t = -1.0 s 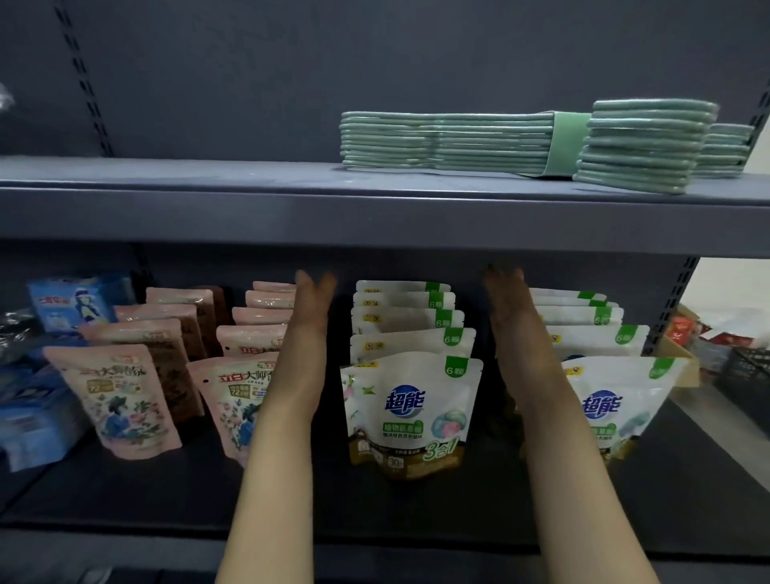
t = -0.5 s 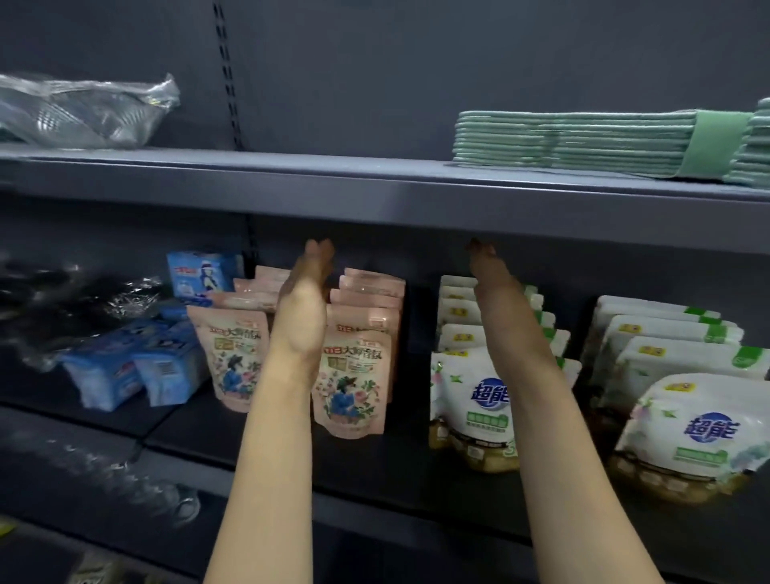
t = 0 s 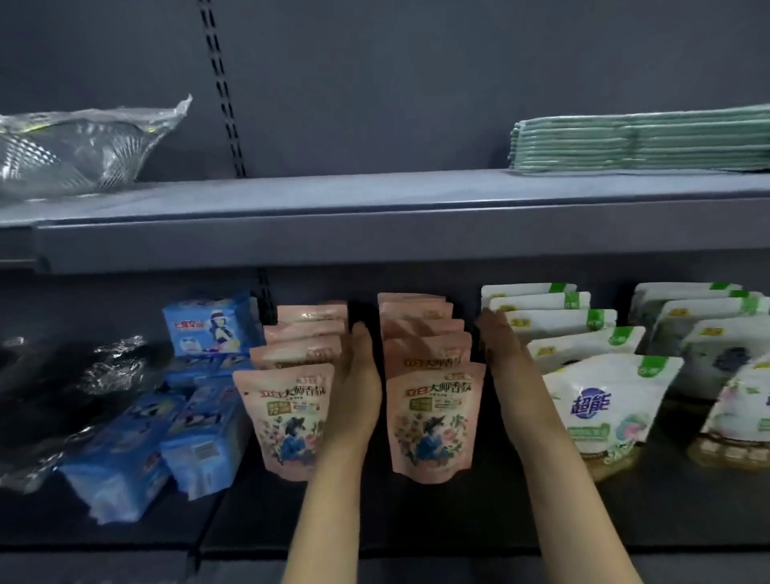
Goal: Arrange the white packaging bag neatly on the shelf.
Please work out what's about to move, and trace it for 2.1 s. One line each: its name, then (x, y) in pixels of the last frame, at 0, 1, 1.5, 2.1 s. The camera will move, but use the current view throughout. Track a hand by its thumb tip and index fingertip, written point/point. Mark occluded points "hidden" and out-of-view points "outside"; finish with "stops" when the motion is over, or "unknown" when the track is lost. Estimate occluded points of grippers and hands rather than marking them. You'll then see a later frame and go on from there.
left hand: (363, 316)/(371, 312) (369, 373)/(406, 373) (374, 375)/(414, 385) (379, 376)/(416, 386)
right hand: (484, 306)/(471, 307) (476, 379)/(442, 384) (468, 375)/(436, 378) (466, 371)/(436, 376)

